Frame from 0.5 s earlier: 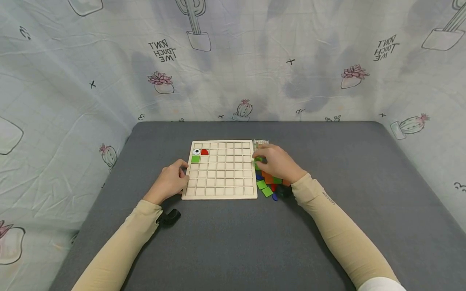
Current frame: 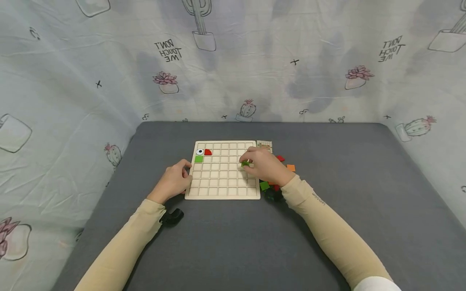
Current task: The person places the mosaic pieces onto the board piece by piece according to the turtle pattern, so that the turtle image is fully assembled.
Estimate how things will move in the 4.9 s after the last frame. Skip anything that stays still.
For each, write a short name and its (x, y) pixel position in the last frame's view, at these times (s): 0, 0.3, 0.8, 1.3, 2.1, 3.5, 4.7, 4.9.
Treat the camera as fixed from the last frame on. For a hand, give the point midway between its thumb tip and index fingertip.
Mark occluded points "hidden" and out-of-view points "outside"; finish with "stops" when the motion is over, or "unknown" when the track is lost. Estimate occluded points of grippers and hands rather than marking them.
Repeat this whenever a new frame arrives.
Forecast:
green square tile: (245, 163) (234, 162) (214, 160) (203, 159) (203, 159) (208, 159) stops
right hand: (240, 167) (228, 166) (207, 162) (196, 163) (195, 162) (213, 161) (256, 164) (260, 161)

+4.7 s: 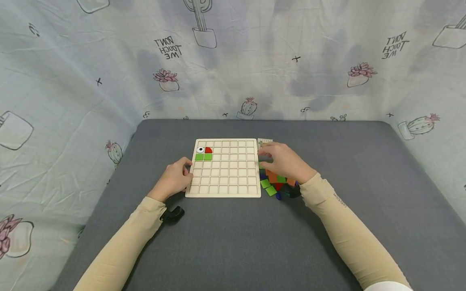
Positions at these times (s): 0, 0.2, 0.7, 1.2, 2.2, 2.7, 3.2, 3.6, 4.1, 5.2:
green square tile: (262, 165) (262, 165) (262, 165) (262, 165) (263, 164) (255, 162) (233, 164) (220, 165) (210, 163) (207, 164)
right hand: (257, 162) (260, 159) (258, 164) (257, 167) (258, 166) (249, 166) (228, 167) (213, 168) (203, 165) (201, 166)

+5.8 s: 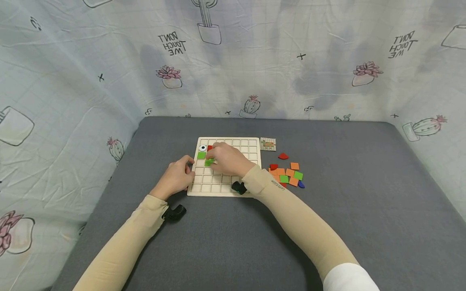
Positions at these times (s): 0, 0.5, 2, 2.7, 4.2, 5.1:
red quarter-circle tile: (274, 167) (274, 167) (274, 167) (273, 166) (267, 165) (256, 166)
right hand: (206, 163) (218, 167) (268, 169) (268, 169) (263, 169) (250, 172)

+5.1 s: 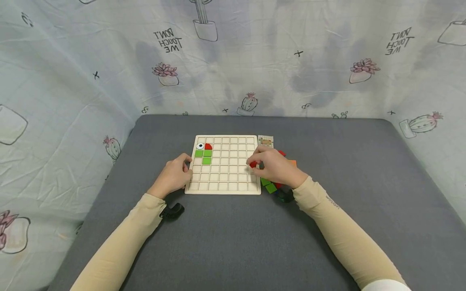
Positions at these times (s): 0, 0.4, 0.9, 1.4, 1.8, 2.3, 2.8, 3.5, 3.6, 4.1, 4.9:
red quarter-circle tile: (253, 164) (240, 164) (217, 167) (206, 168) stops
right hand: (247, 169) (234, 169) (210, 170) (200, 170) (199, 171) (200, 171) (200, 170) (211, 169) (214, 168) (230, 165) (263, 162)

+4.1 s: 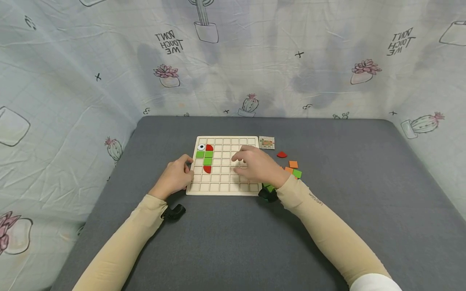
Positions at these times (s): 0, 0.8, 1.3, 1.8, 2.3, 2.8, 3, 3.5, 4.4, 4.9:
orange square tile: (270, 170) (270, 170) (270, 170) (270, 169) (271, 167) (271, 167) (270, 166) (265, 166) (233, 163) (221, 160)
right hand: (232, 167) (264, 163) (265, 169) (264, 169) (264, 169) (265, 170) (264, 170) (259, 170) (226, 168) (214, 163)

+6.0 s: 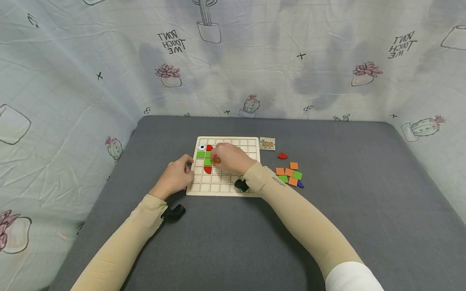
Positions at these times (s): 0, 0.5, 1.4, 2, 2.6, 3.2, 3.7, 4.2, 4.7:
right hand: (211, 162) (212, 163) (224, 170) (245, 177) (266, 178) (275, 174) stops

